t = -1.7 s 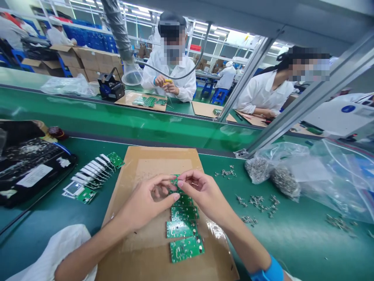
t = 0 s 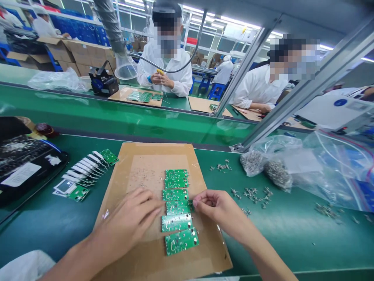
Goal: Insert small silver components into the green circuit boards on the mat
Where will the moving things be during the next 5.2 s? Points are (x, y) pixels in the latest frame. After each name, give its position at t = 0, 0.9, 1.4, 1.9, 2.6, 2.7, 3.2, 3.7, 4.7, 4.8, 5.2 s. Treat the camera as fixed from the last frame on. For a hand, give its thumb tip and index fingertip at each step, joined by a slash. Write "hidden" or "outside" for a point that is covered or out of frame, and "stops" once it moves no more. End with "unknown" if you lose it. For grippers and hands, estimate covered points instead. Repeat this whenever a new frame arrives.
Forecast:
small silver component: (193, 203) (189, 193) (187, 194) (187, 194) hidden hidden hidden hidden hidden hidden hidden
small silver component: hidden hidden hidden hidden (155, 173) (155, 171) (161, 202) (183, 231) (191, 207) (190, 208) hidden
left hand: (155, 207)/(165, 206) (143, 213)/(171, 203) (147, 215)/(171, 203) (144, 217)/(170, 203) (141, 219)/(170, 204) (141, 219)/(169, 205) (159, 203)/(163, 206) (174, 234)/(182, 241) (140, 229)/(171, 213) (140, 229)/(171, 214) (125, 226)/(149, 205)
right hand: (193, 200)/(193, 205) (193, 197)/(195, 203) (190, 198)/(198, 207) (190, 196)/(199, 206) (162, 177)/(160, 176) (158, 177)/(159, 177) (159, 202)/(164, 200) (181, 240)/(184, 228) (196, 210)/(200, 213) (196, 206)/(198, 211) (146, 187)/(138, 187)

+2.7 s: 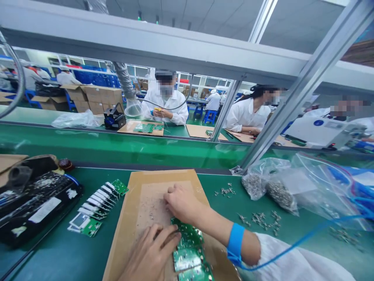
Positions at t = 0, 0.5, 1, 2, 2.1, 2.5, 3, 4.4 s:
small silver component: (164, 199) (174, 230) (198, 261) (202, 238) (202, 238) hidden hidden hidden
small silver component: hidden hidden hidden hidden hidden (148, 212) (152, 215) (179, 243)
left hand: (154, 254)/(180, 236) (172, 232)/(175, 236) (189, 265)/(198, 275) (154, 265)/(183, 245) (154, 265)/(184, 245) (138, 262)/(161, 236) (149, 217)/(150, 220) (170, 245)/(175, 248)
right hand: (168, 205)/(168, 205) (172, 230)/(176, 229) (197, 270)/(198, 259) (208, 241)/(212, 244) (207, 236)/(209, 242) (157, 216)/(149, 216) (157, 217)/(154, 218) (180, 249)/(181, 250)

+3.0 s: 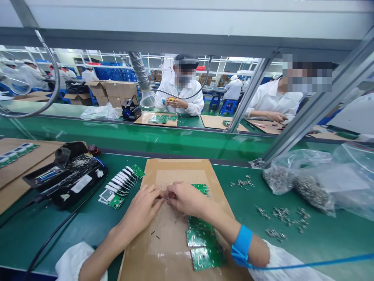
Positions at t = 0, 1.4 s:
small silver component: (166, 197) (192, 221)
left hand: (164, 198)/(164, 201) (183, 222)/(188, 226)
right hand: (171, 198)/(168, 199) (193, 226)/(194, 227)

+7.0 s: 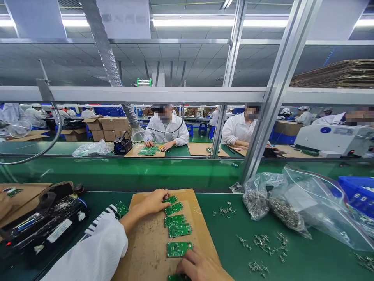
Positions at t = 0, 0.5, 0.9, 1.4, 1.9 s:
green circuit board: (172, 206) (174, 206) (177, 217) (173, 213) (158, 191)
green circuit board: (179, 249) (174, 248) (194, 227) (178, 230) (178, 200)
left hand: (171, 203)/(169, 198) (176, 211)/(174, 202) (177, 222)/(176, 213) (172, 219)/(170, 209) (156, 195)/(155, 188)
right hand: (180, 275)/(177, 269) (180, 264)/(174, 246) (194, 235)/(189, 226) (184, 237)/(176, 226) (181, 204)/(177, 198)

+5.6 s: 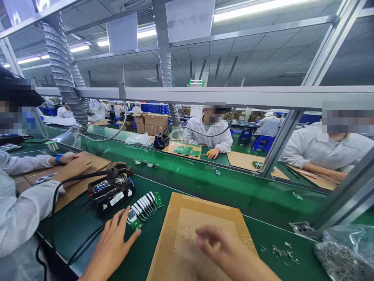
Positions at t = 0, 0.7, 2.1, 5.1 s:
left hand: (135, 226)/(128, 208) (135, 218)/(124, 206) (144, 215)/(133, 195) (126, 217)/(140, 204)
right hand: (189, 225)/(186, 227) (151, 197)/(153, 197) (148, 203)/(151, 202) (145, 207)/(154, 198)

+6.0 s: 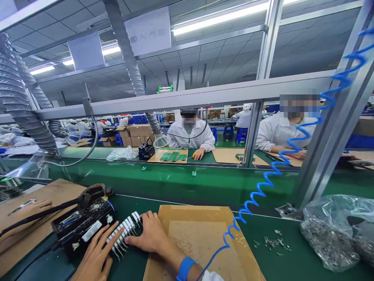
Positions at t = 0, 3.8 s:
right hand: (125, 242)/(139, 220) (201, 256)/(194, 254)

